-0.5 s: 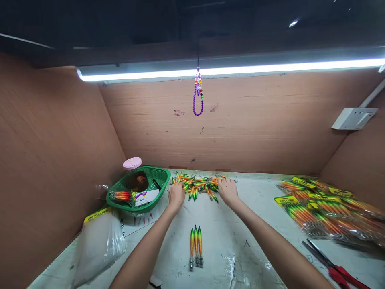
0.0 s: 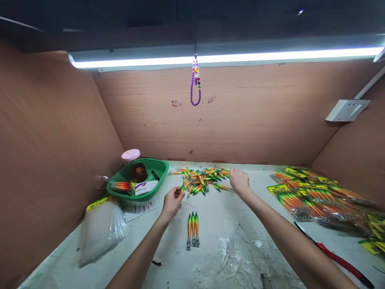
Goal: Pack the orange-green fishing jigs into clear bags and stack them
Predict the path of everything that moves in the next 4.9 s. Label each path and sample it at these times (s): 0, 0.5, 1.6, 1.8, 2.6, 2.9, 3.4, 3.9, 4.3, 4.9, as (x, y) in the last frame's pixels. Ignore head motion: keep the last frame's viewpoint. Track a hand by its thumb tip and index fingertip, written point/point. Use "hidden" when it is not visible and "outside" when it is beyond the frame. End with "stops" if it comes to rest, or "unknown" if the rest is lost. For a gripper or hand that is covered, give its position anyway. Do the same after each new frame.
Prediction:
orange-green fishing jig: (183, 189) (195, 215) (211, 246) (211, 247) (183, 232) stops
orange-green fishing jig: hidden hidden (226, 257) (234, 263) (206, 229) stops
orange-green fishing jig: hidden hidden hidden hidden hidden hidden (202, 189) (211, 207) (208, 214) (217, 241)
orange-green fishing jig: hidden (224, 190) (224, 190) (224, 190) (224, 190) (224, 189) (233, 191) (231, 208) (229, 220) (228, 240)
left hand: (185, 190)/(183, 190) (198, 212)/(197, 207) (217, 244)/(219, 236) (215, 243)/(219, 235) (185, 216)/(183, 210) (199, 192)/(196, 189) (204, 190)/(203, 190) (216, 214)/(212, 215) (213, 219)/(209, 221) (230, 239)/(230, 242)

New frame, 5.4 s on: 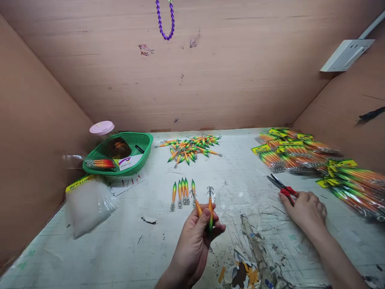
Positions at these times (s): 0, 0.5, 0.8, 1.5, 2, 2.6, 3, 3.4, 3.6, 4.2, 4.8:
red-black pliers: (288, 192) (248, 222) (237, 219) (237, 218) (236, 219) (238, 219) (237, 220) (235, 221) (236, 221) (227, 215) (225, 217)
orange-green fishing jig: (199, 210) (193, 214) (192, 215) (190, 217) (188, 212) (189, 217) (189, 219) (186, 220) (186, 218) (191, 214) (193, 216)
orange-green fishing jig: (211, 212) (207, 209) (207, 210) (204, 210) (201, 208) (202, 209) (200, 211) (198, 211) (198, 211) hidden hidden
left hand: (211, 208)/(213, 207) (207, 212)/(207, 209) (206, 213)/(207, 213) (203, 213)/(205, 214) (201, 212)/(202, 215) (201, 214)/(205, 212) (199, 217)/(204, 211) (196, 218)/(201, 214) (195, 216)/(200, 215) (198, 213)/(200, 213) (200, 216)/(201, 212)
right hand: (280, 190)/(287, 193) (248, 227)/(252, 232) (236, 228)/(240, 234) (239, 230)/(244, 237) (235, 230)/(243, 237) (240, 231)/(244, 239) (241, 230)/(245, 239) (240, 232)/(247, 241) (237, 231)/(246, 239) (231, 227)/(235, 236) (232, 229)/(237, 238)

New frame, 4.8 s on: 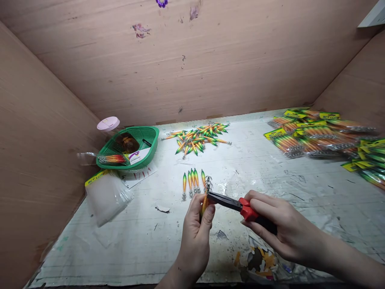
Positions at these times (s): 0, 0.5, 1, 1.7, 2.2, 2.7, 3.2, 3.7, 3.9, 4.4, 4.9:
red-black pliers: (247, 210) (254, 213) (282, 202) (271, 184) (267, 181) (267, 182) (278, 181) stops
orange-green fishing jig: (205, 205) (207, 207) (204, 204) (178, 187) (170, 184) (172, 185) (179, 183) stops
orange-green fishing jig: hidden hidden (215, 201) (183, 185) (172, 179) (181, 179) stops
orange-green fishing jig: hidden hidden hidden hidden hidden hidden hidden (178, 145) (177, 145) (178, 144) (218, 193)
orange-green fishing jig: hidden hidden hidden hidden hidden hidden hidden hidden (221, 140) (232, 145) (232, 187)
left hand: (212, 205)/(213, 202) (217, 206)/(212, 212) (212, 206)/(209, 218) (178, 183)/(180, 187) (168, 180)/(174, 181) (183, 209)/(180, 171) (183, 157)/(180, 151) (181, 144)/(179, 142) (180, 143)/(177, 142) (183, 143)/(183, 144) (219, 198)/(222, 193)
right hand: (248, 218)/(254, 227) (246, 221)/(255, 227) (260, 206)/(266, 213) (264, 186)/(266, 187) (263, 187)/(267, 187) (263, 186)/(267, 185) (253, 172)/(258, 165) (214, 139)/(215, 135) (215, 140)/(217, 136) (228, 139)/(227, 142) (235, 177)/(231, 176)

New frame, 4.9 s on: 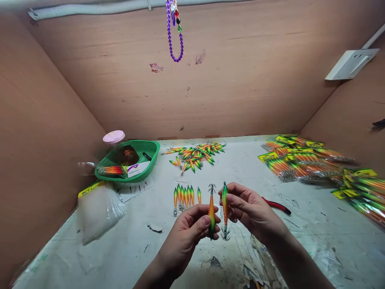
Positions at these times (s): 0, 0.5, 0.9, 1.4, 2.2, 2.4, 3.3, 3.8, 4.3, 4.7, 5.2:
red-black pliers: (269, 204) (269, 204) (269, 204) (269, 204) (263, 216) (260, 258) (249, 267) (246, 261) (246, 261) (248, 261) (249, 261)
orange-green fishing jig: (212, 212) (206, 213) (160, 190) (171, 198) stops
orange-green fishing jig: (225, 207) (223, 212) (231, 211) (213, 225) (206, 229) (208, 230) (208, 232) (208, 231) stops
left hand: (213, 217)/(217, 212) (209, 222)/(208, 214) (163, 187)/(159, 178) (202, 214)/(199, 202) (210, 220)/(208, 215) (211, 222)/(211, 217) (219, 232)/(206, 223) (219, 229)/(206, 222) stops
right hand: (228, 197)/(225, 197) (225, 200)/(223, 200) (230, 200)/(229, 200) (213, 217)/(215, 217) (263, 223)/(266, 227) (264, 270)/(269, 276) (258, 283)/outside (254, 278)/(256, 285) (253, 279)/(254, 285) (254, 278)/(252, 278) (255, 278)/(259, 284)

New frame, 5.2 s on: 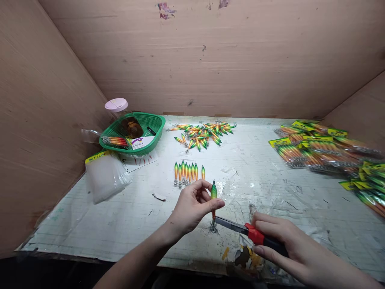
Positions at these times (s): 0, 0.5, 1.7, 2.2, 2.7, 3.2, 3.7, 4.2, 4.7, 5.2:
red-black pliers: (254, 234) (254, 233) (256, 230) (255, 230) (256, 230) (260, 197) (264, 193) (270, 190) stops
orange-green fishing jig: (214, 203) (214, 202) (213, 198) (212, 195) (211, 194) (167, 168) (174, 171) stops
orange-green fishing jig: hidden hidden hidden hidden hidden hidden hidden (182, 144) (192, 151) (215, 184)
orange-green fishing jig: hidden hidden hidden hidden hidden hidden hidden hidden (197, 152) (226, 180)
left hand: (227, 202)/(213, 194) (224, 199)/(211, 192) (224, 196)/(211, 188) (224, 192)/(211, 185) (222, 189)/(210, 184) (175, 165)/(170, 165) (183, 141)/(181, 137) (184, 143)/(184, 139) (197, 153)/(199, 161) (225, 186)/(227, 188)
right hand: (256, 248)/(257, 252) (255, 246)/(258, 252) (256, 241)/(256, 247) (256, 238)/(254, 244) (256, 240)/(256, 246) (254, 200)/(257, 205) (255, 200)/(260, 198) (249, 174)/(250, 171) (234, 182)/(230, 185) (227, 184)/(223, 185)

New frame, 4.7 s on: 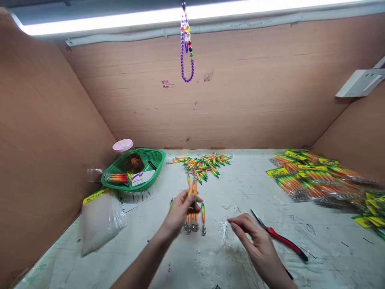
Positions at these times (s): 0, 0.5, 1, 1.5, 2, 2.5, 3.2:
red-black pliers: (271, 232) (271, 232) (271, 232) (271, 232) (271, 232) (271, 232) (271, 248)
orange-green fishing jig: (189, 188) (212, 229) (215, 226) (212, 229) (214, 230) (210, 232) (205, 237)
orange-green fishing jig: (194, 189) (222, 224) (231, 234) (226, 230) (229, 233) (220, 233) (218, 239)
left hand: (194, 191)/(197, 198) (221, 232)/(225, 233) (216, 233)/(223, 240) (215, 237)/(220, 234) (217, 239)/(224, 236) (220, 238)/(222, 236) (217, 241)/(218, 232)
right hand: (233, 225)/(230, 228) (223, 229)/(220, 230) (227, 235)/(229, 241) (225, 230)/(225, 235) (230, 233)/(227, 236) (231, 232)/(231, 227) (280, 261)/(271, 257)

